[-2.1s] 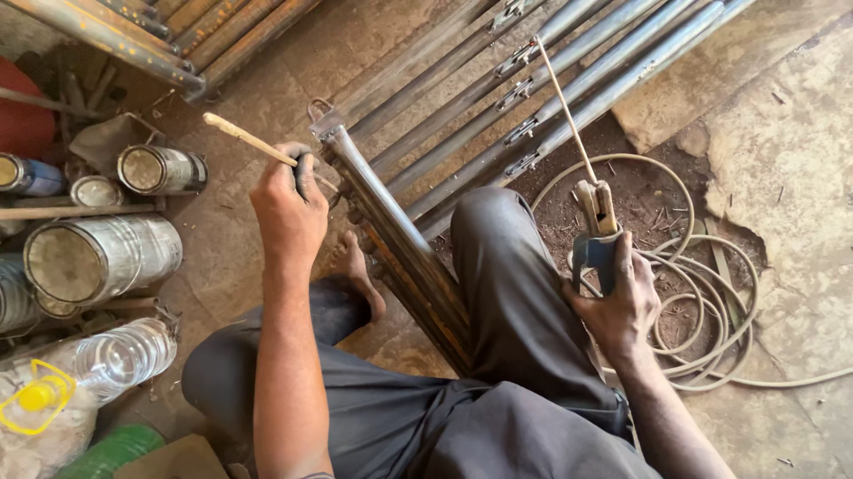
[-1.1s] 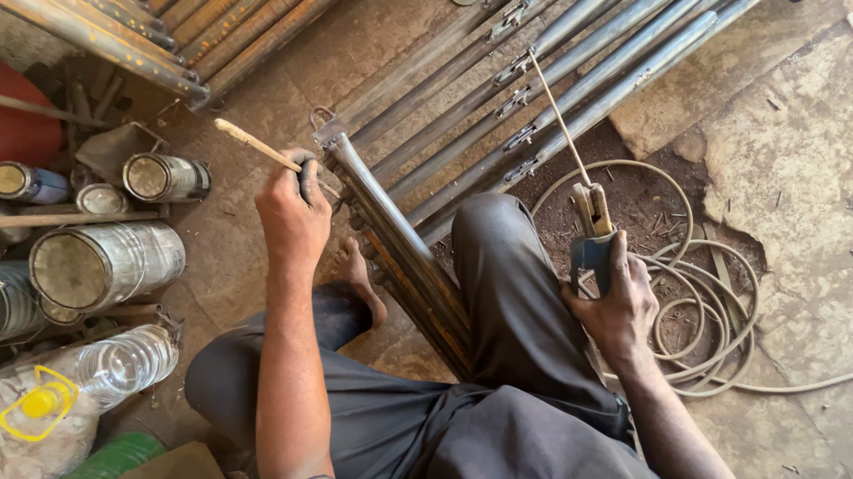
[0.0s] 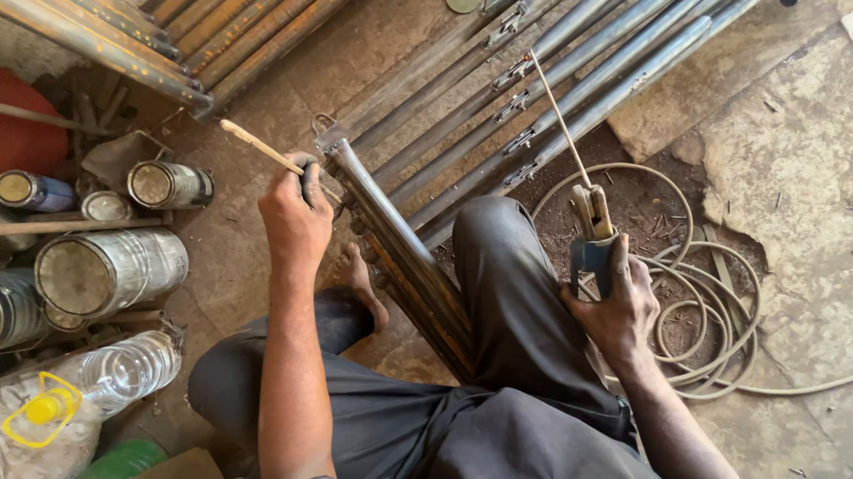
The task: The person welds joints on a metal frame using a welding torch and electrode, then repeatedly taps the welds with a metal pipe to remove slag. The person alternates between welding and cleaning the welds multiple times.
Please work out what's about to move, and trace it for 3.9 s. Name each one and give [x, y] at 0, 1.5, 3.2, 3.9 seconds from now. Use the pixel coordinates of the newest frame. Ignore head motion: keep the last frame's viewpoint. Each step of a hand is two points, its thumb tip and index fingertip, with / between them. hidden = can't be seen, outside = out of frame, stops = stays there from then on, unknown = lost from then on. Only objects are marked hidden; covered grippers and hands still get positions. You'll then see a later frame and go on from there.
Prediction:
blue welding electrode holder with rod: [596, 242] [595, 239] [603, 270] [603, 270]
thin wooden-handled stick tool: [277, 157] [278, 155] [304, 167] [370, 113]
left hand: [313, 163]/[314, 160] [314, 163]/[316, 164] [328, 170]/[326, 159] [371, 158]/[367, 140]
right hand: [566, 286]/[630, 231] [564, 282]/[628, 229] outside outside

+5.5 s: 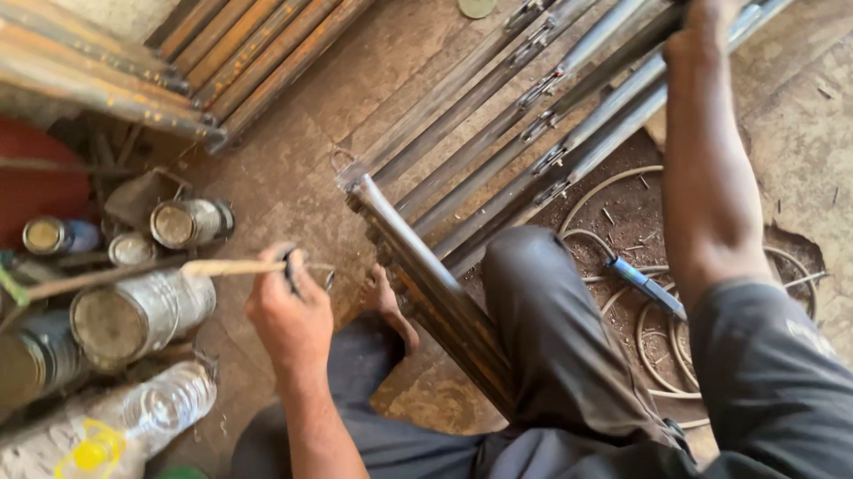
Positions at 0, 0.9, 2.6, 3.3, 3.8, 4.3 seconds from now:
blue welding electrode holder with rod: [649, 287] [649, 287] [649, 287] [649, 287] [666, 283] [728, 321]
thin wooden-handled stick tool: [257, 267] [330, 266] [417, 214] [332, 253] [324, 250] [323, 238]
short hollow metal pipe: hidden [518, 126] [497, 149] hidden hidden hidden
left hand: [298, 254]/[297, 244] [352, 262]/[349, 254] [413, 228]/[409, 212] [356, 248]/[353, 242] [351, 245]/[349, 240] [349, 239]/[348, 234]

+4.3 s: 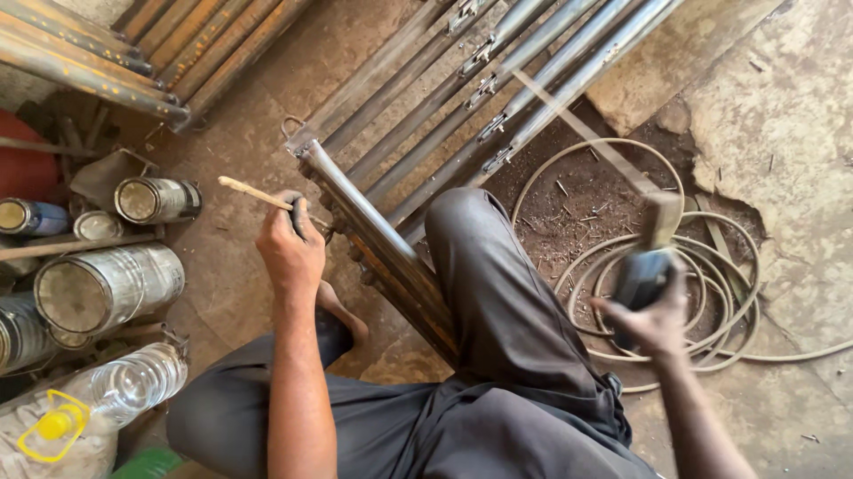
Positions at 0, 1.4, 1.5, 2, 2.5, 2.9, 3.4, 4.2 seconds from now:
blue welding electrode holder with rod: [649, 263] [565, 247] [566, 245] [569, 247] [569, 246] [569, 246] [568, 243] [626, 245]
thin wooden-handled stick tool: [273, 200] [285, 188] stops
right hand: [599, 300]/[658, 247] [555, 294]/[594, 239] [556, 293]/[594, 238] [560, 286]/[599, 237] [556, 286]/[593, 238] [556, 287]/[592, 237] [556, 287]/[598, 234] [582, 276]/[657, 232]

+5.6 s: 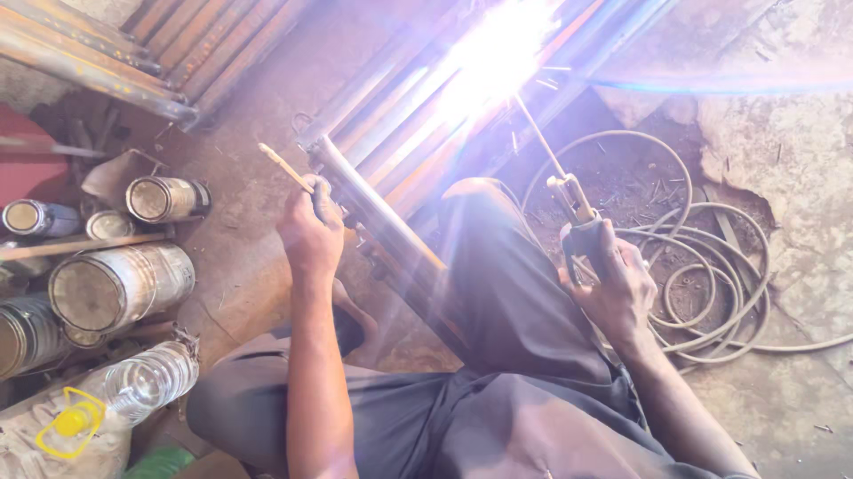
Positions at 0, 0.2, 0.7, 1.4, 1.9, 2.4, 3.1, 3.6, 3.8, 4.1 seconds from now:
blue welding electrode holder with rod: [584, 233] [582, 229] [618, 232] [620, 226] [583, 231] [633, 233] [587, 230] stops
right hand: [564, 275]/[609, 218] [563, 277]/[615, 220] [583, 268]/[645, 218] [579, 263]/[637, 210] [561, 273]/[609, 221] [593, 261]/[654, 213] [565, 273]/[616, 220] [565, 268]/[607, 221] [563, 271]/[615, 219] [562, 272]/[617, 218]

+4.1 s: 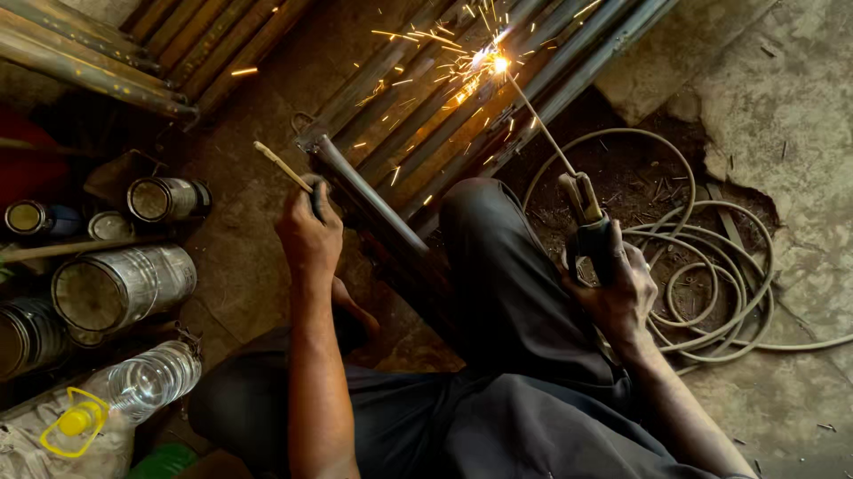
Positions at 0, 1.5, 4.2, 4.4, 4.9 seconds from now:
blue welding electrode holder with rod: [589, 229] [588, 228] [594, 200] stops
thin wooden-handled stick tool: [296, 177] [296, 177] [303, 210] [371, 202] [370, 169]
left hand: [320, 185]/[321, 182] [321, 185]/[321, 182] [328, 210]/[326, 199] [368, 192]/[364, 179] [370, 187]/[363, 175]

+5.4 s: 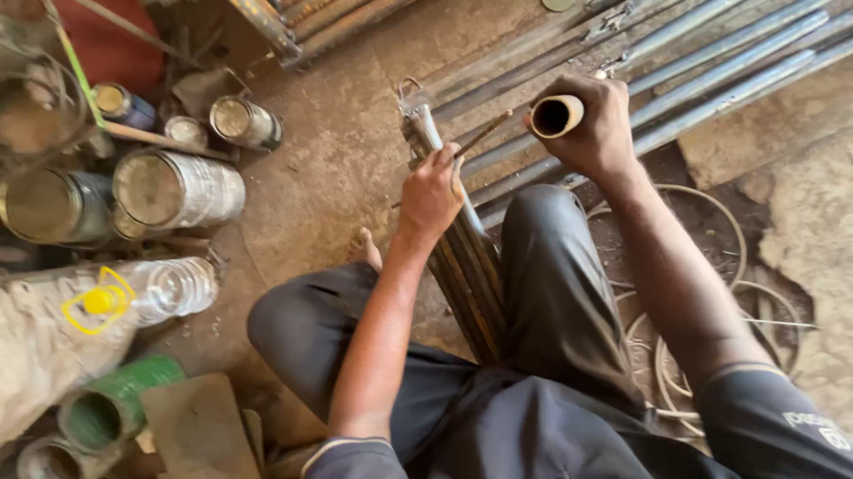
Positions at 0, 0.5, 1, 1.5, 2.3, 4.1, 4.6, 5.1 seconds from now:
thin wooden-handled stick tool: [461, 150] [457, 148] [467, 161] [464, 155] [339, 171] [369, 215] [380, 210] [429, 164]
short hollow metal pipe: [565, 113] [675, 55] [556, 111] [556, 111] [714, 47] hidden hidden hidden
left hand: [455, 158]/[454, 145] [453, 162]/[451, 147] [464, 167]/[462, 156] [459, 165]/[458, 153] [375, 172]/[376, 164] [390, 217]/[390, 209] [396, 209]/[395, 203] [432, 180]/[427, 167]
right hand: [544, 101]/[554, 99] [561, 85]/[569, 74] [525, 112]/[536, 106] [531, 111]/[536, 106] outside unknown

